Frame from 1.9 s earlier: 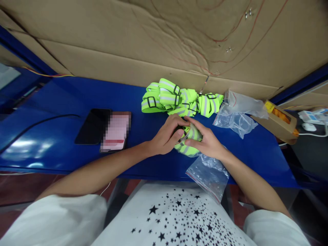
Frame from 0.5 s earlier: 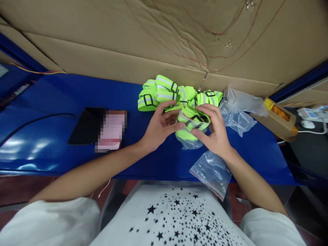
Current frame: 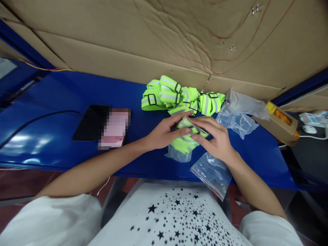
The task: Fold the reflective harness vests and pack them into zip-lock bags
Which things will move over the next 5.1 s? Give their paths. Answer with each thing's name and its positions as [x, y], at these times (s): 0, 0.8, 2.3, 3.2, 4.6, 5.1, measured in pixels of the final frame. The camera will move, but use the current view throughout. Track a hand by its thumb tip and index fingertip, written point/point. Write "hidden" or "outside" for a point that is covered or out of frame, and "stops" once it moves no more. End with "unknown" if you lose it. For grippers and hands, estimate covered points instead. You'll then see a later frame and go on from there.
folded neon reflective harness vest: [184, 137] [178, 146] [178, 142] [178, 144] [183, 152] [186, 156]
clear zip-lock bag with vest: [182, 143] [178, 143] [179, 137] [179, 139] [183, 147] [186, 152]
left hand: [191, 132]/[196, 115] [192, 137]/[190, 114] [187, 135]/[188, 127] [178, 115]/[185, 120] [185, 126]/[191, 124] [191, 137]/[197, 128]
right hand: [191, 139]/[187, 123] [196, 135]/[187, 121] [201, 139]/[207, 137] [203, 130]/[204, 133] [200, 132]/[201, 134] [198, 136]/[199, 135]

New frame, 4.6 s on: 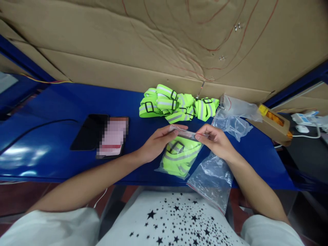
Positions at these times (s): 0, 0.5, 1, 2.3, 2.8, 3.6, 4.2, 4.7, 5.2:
folded neon reflective harness vest: [180, 156] [183, 160] [185, 168] [191, 163] [133, 83] [121, 89] [112, 95] stops
clear zip-lock bag with vest: [180, 152] [183, 156] [185, 164] [192, 160] [135, 74] [123, 86] [112, 91] stops
empty clear zip-lock bag: [212, 180] [212, 180] [212, 180] [212, 180] [212, 180] [214, 151] [226, 139] stops
neon reflective harness vest with black buckle: [167, 98] [167, 98] [167, 98] [167, 98] [167, 98] [167, 98] [168, 101] [167, 95] [184, 133]
left hand: [181, 131]/[187, 129] [187, 141]/[193, 132] [190, 156]/[195, 134] [193, 165]/[194, 148] [135, 85]/[129, 75] [131, 91]/[121, 76] [163, 111]/[173, 91] [157, 94]/[160, 79] [173, 126]/[184, 121]
right hand: [196, 136]/[197, 137] [194, 140]/[195, 139] [191, 142]/[192, 143] [197, 134]/[197, 137] [237, 128]/[227, 126] [216, 143]/[210, 135] [200, 154]/[187, 148] [200, 139]/[195, 125] [178, 156]/[194, 128]

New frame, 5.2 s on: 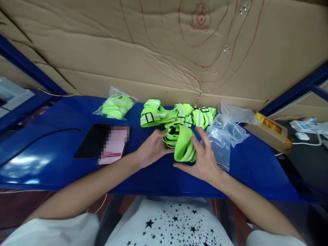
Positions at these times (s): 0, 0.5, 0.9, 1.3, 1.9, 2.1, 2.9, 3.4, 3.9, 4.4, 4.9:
neon reflective harness vest with black buckle: [181, 141] [193, 154] [193, 159] [178, 150] [159, 131] [161, 130] [160, 134] [171, 157] [165, 142] stops
left hand: [170, 135]/[181, 130] [174, 166]/[191, 157] [188, 173]/[193, 164] [185, 159]/[187, 153] [169, 126]/[174, 122] [172, 126]/[178, 124] [162, 117]/[162, 116] [167, 130]/[165, 128] [181, 166]/[181, 155] [177, 167]/[176, 159] [176, 162]/[173, 157]
right hand: [176, 164]/[190, 137] [213, 129]/[212, 137] [207, 130]/[205, 136] [198, 139]/[212, 120] [169, 178]/[166, 160] [169, 170]/[164, 158] [173, 175]/[169, 163] [200, 191]/[185, 160] [183, 169]/[178, 149] [180, 175]/[179, 153] [179, 172]/[178, 152]

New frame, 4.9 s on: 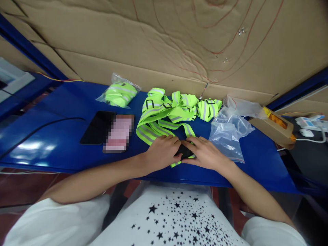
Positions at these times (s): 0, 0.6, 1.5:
neon reflective harness vest with black buckle: [170, 132] [179, 124] [183, 130]
left hand: [180, 152]/[177, 147] [184, 126]/[183, 129] [178, 134]/[177, 129]
right hand: [183, 161]/[182, 142] [193, 159]/[194, 147] [202, 155]/[206, 140]

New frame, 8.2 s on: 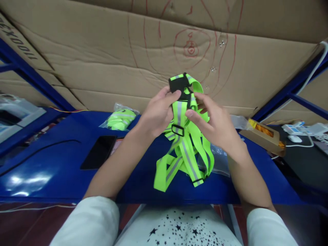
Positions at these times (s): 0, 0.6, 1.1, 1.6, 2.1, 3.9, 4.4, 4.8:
neon reflective harness vest with black buckle: [186, 133] [190, 137] [194, 140] [200, 136] [200, 130] hidden hidden hidden
smartphone with pink screen: [117, 145] [117, 145] [117, 145] [117, 145] [117, 145] [117, 145] [117, 159] [123, 159]
left hand: [186, 88]/[186, 88] [189, 100]/[181, 91] [197, 125]/[203, 99] [188, 106]/[201, 110] [210, 108]/[209, 110] [110, 170]/[111, 142] [136, 139]/[124, 134] [142, 143]/[131, 135]
right hand: [187, 113]/[190, 96] [204, 107]/[206, 87] [207, 105]/[202, 84] [222, 114]/[205, 87] [216, 101]/[228, 60] unknown

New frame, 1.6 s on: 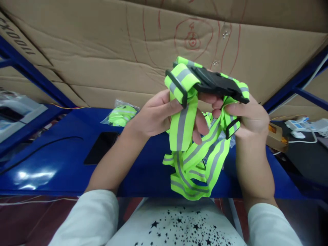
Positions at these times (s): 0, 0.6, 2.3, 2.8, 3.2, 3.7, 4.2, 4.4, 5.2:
neon reflective harness vest with black buckle: [202, 130] [202, 125] hidden hidden hidden [234, 124] [235, 125] [234, 123] [214, 127]
smartphone with pink screen: [117, 140] [117, 140] [117, 140] [119, 154] [125, 155] [132, 118] [150, 104] [150, 104] [145, 94]
left hand: [189, 98]/[204, 103] [212, 101]/[212, 104] [113, 166]/[113, 138] [137, 135]/[125, 131] [143, 139]/[132, 131] [141, 109]/[126, 97] [157, 96]/[144, 83] [157, 95]/[144, 84] [216, 97]/[219, 76]
right hand: [225, 107]/[207, 80] [219, 93]/[232, 49] unknown

